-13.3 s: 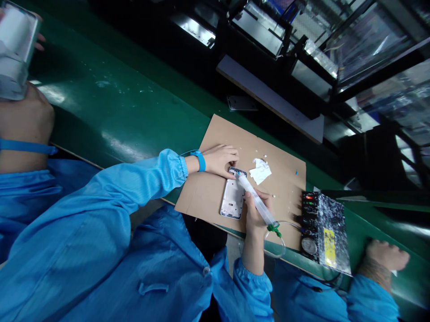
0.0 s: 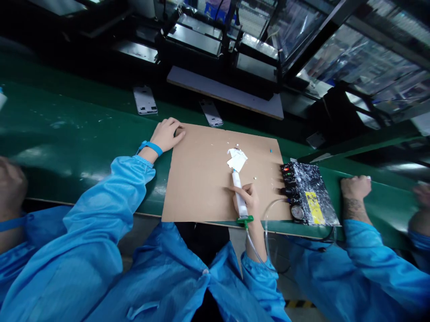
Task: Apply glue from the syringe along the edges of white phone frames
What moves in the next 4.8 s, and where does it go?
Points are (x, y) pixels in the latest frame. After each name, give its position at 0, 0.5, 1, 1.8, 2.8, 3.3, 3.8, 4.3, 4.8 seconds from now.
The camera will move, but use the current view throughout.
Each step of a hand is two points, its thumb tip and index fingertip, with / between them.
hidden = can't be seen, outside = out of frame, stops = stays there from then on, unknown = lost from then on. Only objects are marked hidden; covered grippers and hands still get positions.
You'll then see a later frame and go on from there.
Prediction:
white phone frame: (145, 99) (147, 98) (199, 134) (244, 185) (223, 177) stops
left hand: (184, 133)/(183, 130) (166, 113)/(141, 95) (183, 149)/(176, 130) (211, 181)/(216, 162) (219, 187)/(209, 172) stops

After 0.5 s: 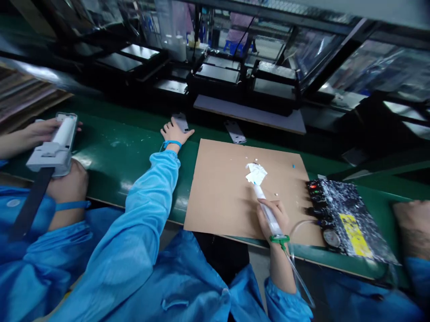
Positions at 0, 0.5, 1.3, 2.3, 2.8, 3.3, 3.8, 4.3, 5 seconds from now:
white phone frame: (180, 123) (222, 151) (261, 196) (242, 191) stops
left hand: (191, 132)/(173, 119) (205, 163)/(200, 146) (231, 194)/(235, 175) (238, 200)/(228, 185) stops
right hand: (259, 205)/(258, 200) (265, 205)/(266, 198) (264, 203)/(266, 194) (248, 201)/(250, 199) stops

